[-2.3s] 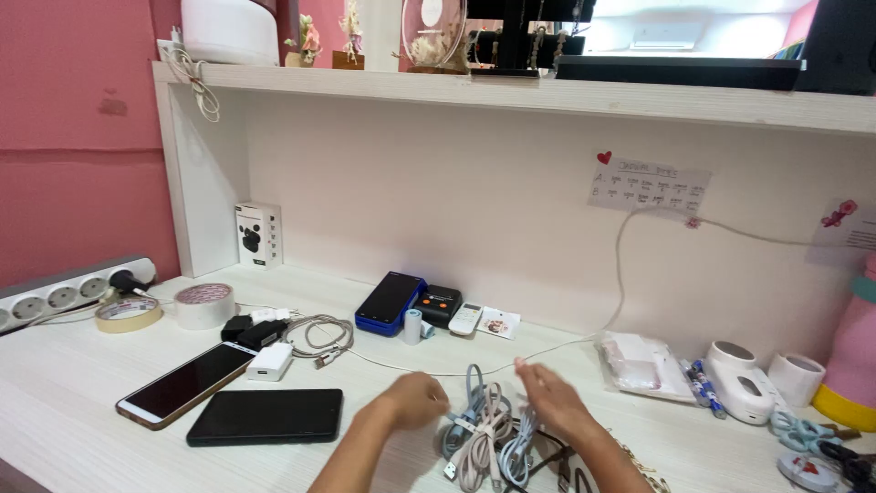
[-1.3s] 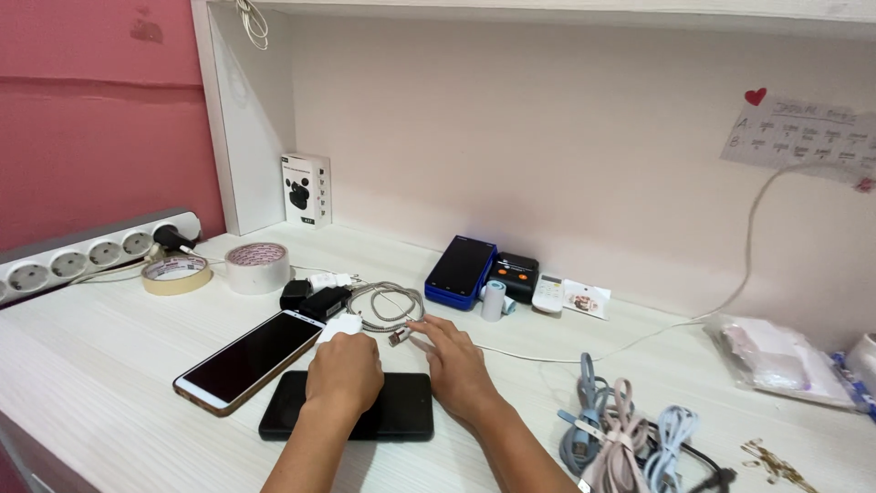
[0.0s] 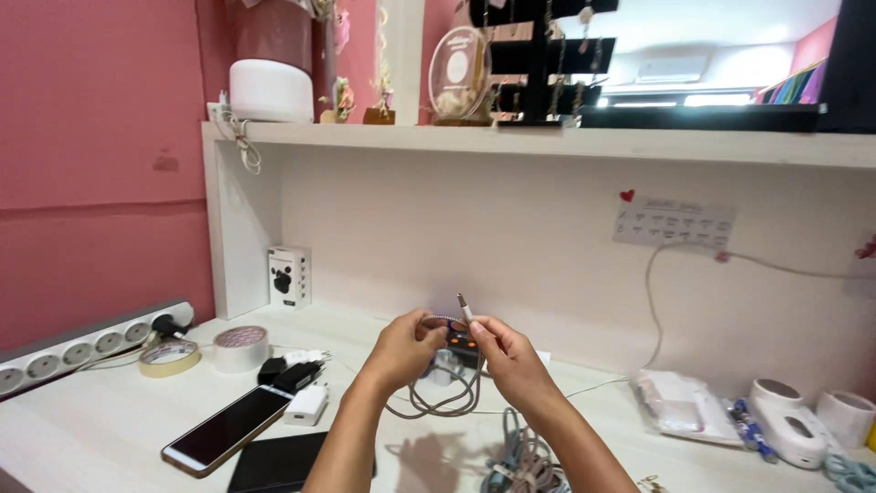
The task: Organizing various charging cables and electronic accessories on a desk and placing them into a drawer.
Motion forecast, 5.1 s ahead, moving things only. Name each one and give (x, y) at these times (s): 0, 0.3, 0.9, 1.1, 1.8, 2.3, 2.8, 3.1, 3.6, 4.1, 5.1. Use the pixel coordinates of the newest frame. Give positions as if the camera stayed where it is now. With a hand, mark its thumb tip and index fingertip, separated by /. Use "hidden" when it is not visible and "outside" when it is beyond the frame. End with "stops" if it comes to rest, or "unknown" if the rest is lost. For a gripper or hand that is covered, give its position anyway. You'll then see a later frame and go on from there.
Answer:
grey braided USB cable: (441, 373) (469, 389) (480, 382) (497, 377) (512, 281) (510, 394) (550, 292) (564, 283) (565, 300) (547, 328) (561, 362)
left hand: (443, 332)/(443, 326) (433, 338)/(439, 371) (450, 286)/(469, 285) (484, 272)/(490, 288) (374, 292)/(361, 319) (470, 287)/(474, 325) (484, 298)/(460, 342) (438, 280)/(435, 323) (488, 294)/(491, 330) (539, 316)/(555, 342) (551, 343)/(562, 377)
right hand: (475, 326)/(458, 333) (519, 311)/(493, 316) (544, 320)/(519, 338) (512, 342)/(489, 358) (663, 318)/(643, 294) (510, 358)/(499, 301) (589, 305)/(570, 334) (631, 335)/(609, 343) (594, 295)/(563, 288) (556, 326)/(547, 331) (600, 319)/(570, 331)

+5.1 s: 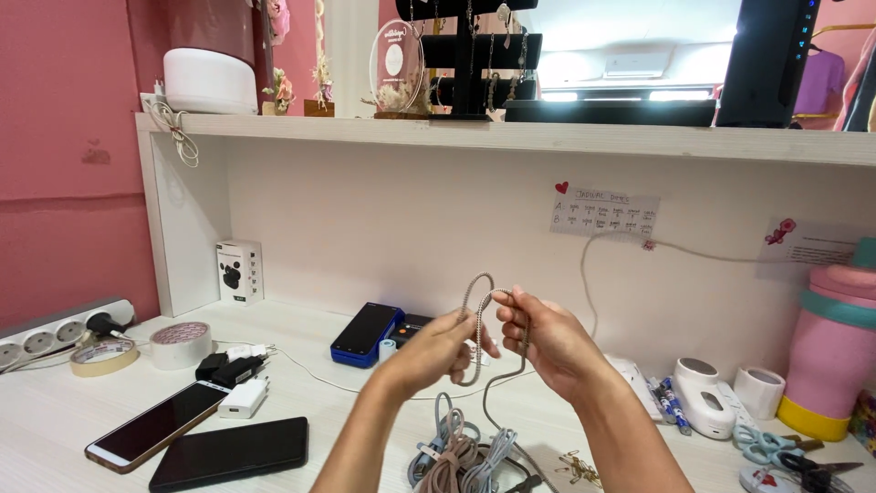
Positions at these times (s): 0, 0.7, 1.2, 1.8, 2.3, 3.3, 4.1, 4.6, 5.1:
grey braided USB cable: (480, 329) (482, 329) (459, 300) (403, 279) (474, 315) (459, 300) (443, 295) (389, 277) (452, 296)
left hand: (474, 313)/(485, 344) (497, 339)/(508, 350) (470, 302)/(484, 332) (409, 271)/(419, 306) (464, 295)/(476, 336) (465, 303)/(482, 302) (452, 292)/(458, 320) (395, 264)/(401, 296) (455, 305)/(463, 323)
right hand: (518, 289)/(492, 302) (501, 297)/(478, 295) (486, 288)/(474, 306) (440, 355)/(470, 382) (509, 270)/(476, 286) (481, 282)/(472, 278) (468, 293)/(451, 311) (414, 346)/(442, 380) (489, 296)/(469, 307)

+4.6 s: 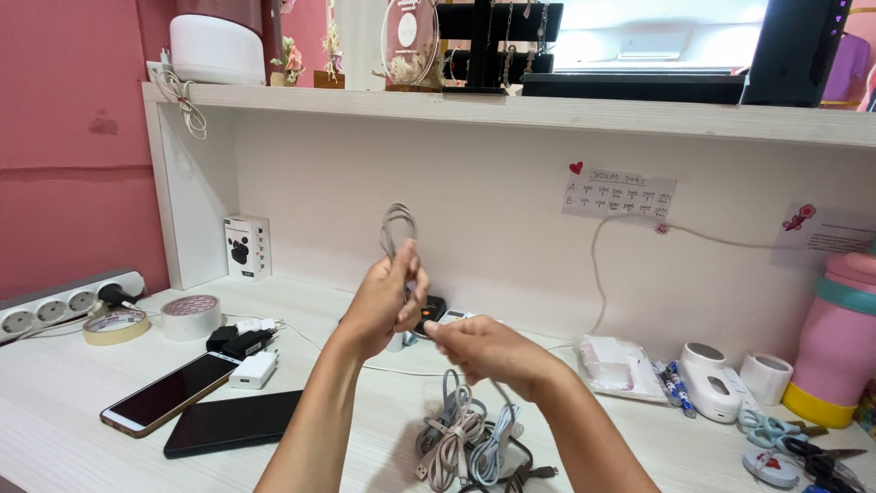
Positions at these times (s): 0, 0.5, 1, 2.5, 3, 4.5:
grey braided USB cable: (401, 253) (464, 275) (474, 292) (442, 394) (432, 409) (441, 393)
left hand: (407, 241)/(413, 274) (467, 284)/(475, 302) (476, 291)/(479, 303) (447, 415)/(414, 387) (462, 417)/(427, 391) (326, 348)/(328, 321)
right hand: (426, 323)/(453, 358) (502, 276)/(481, 286) (495, 274)/(478, 273) (484, 371)/(479, 372) (495, 359)/(489, 364) (390, 323)/(383, 323)

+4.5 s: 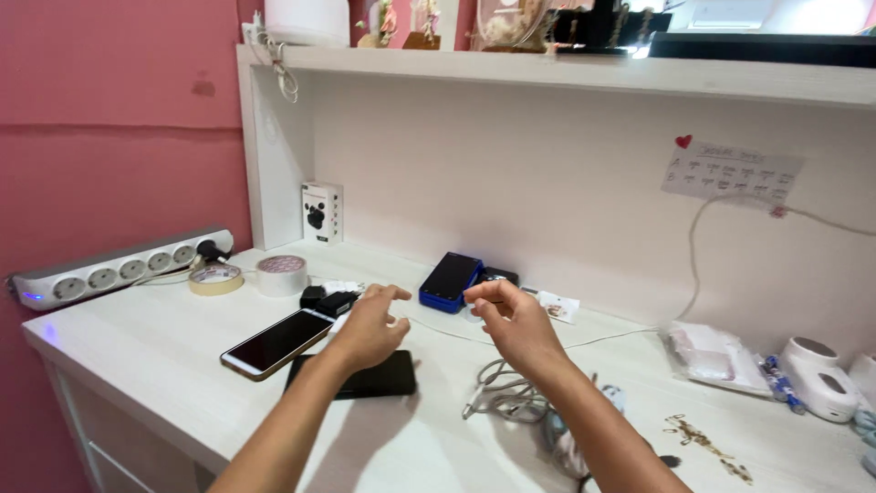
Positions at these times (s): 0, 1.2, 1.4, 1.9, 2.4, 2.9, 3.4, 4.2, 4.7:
white desk drawer: (130, 431) (130, 431) (130, 431) (130, 431) (142, 416) (135, 423) (112, 435) (37, 486) outside
left hand: (407, 322)/(407, 295) (157, 358)/(120, 374) (145, 363)/(100, 384) (127, 386)/(126, 391) (130, 372)/(132, 381) (134, 374)/(129, 394) (77, 436)/(61, 400) outside outside
right hand: (477, 302)/(467, 301) (196, 370)/(187, 367) (173, 368)/(167, 366) (175, 360)/(172, 364) (185, 349)/(180, 351) (183, 355)/(180, 360) (188, 356)/(184, 358) (188, 361)/(200, 350) (199, 351)/(204, 341)

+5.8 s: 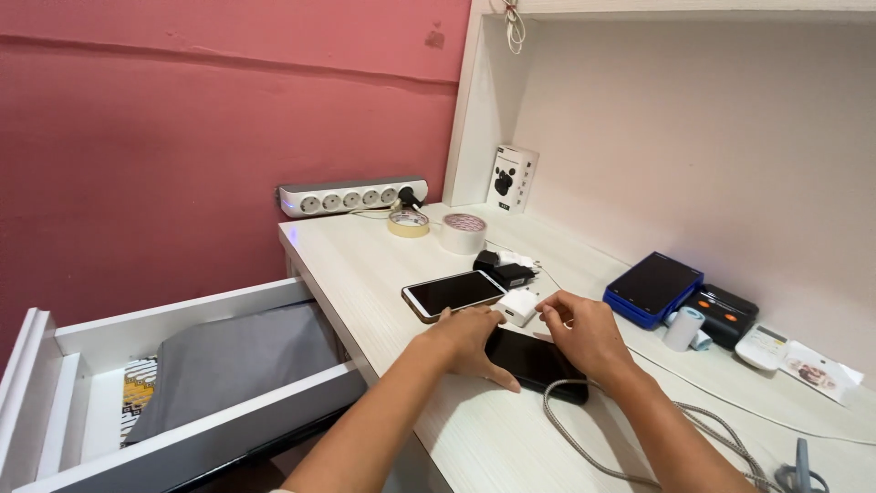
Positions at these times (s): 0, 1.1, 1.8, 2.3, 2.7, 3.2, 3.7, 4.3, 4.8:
black smartphone: (534, 362) (262, 301) (280, 301) (289, 303) stops
white smartphone in brown case: (454, 293) (454, 293) (454, 293) (454, 293) (454, 293) (456, 293) (467, 288) (328, 231) (251, 299)
left hand: (513, 398)/(501, 323) (275, 338)/(239, 297) (296, 333)/(278, 303) (305, 328)/(298, 300) (289, 300)/(282, 271) (448, 313)/(432, 275) (467, 316)/(435, 286) (325, 264)/(285, 221) (250, 328)/(223, 287)
right hand: (546, 311)/(541, 313) (374, 311)/(375, 303) (346, 286)/(345, 277) (349, 291)/(348, 285) (361, 289)/(353, 285) (491, 256)/(477, 254) (550, 274)/(534, 269) (483, 271)/(469, 269) (399, 274)/(392, 278)

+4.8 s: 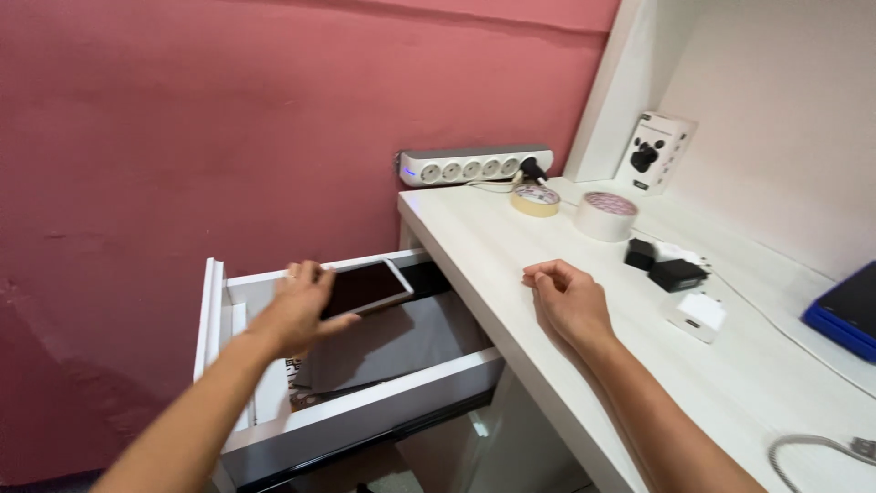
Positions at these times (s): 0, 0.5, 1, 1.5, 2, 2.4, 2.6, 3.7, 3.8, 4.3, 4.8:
white smartphone in brown case: (363, 289) (422, 316) (432, 318) (397, 333) stops
white USB wall charger: (698, 316) (698, 316) (698, 316) (698, 316) (698, 316) (657, 321) (658, 309) (312, 284) (307, 291) (295, 323) (308, 325)
left hand: (358, 321)/(329, 270) (419, 345)/(396, 296) (430, 351)/(407, 304) (425, 288)/(413, 258) (618, 315)/(593, 280) (657, 352)/(619, 310) (643, 334)/(633, 290) (317, 270)/(315, 280) (313, 285)/(310, 294) (296, 327)/(291, 324) (299, 333)/(293, 328)
right hand: (539, 276)/(526, 279) (511, 269)/(499, 270) (506, 267)/(494, 268) (509, 306)/(497, 305) (640, 360)/(676, 312) (654, 371)/(670, 298) (685, 321)/(720, 286) (455, 296)/(461, 283) (450, 294)/(457, 283) (442, 290)/(448, 277) (437, 283)/(446, 269)

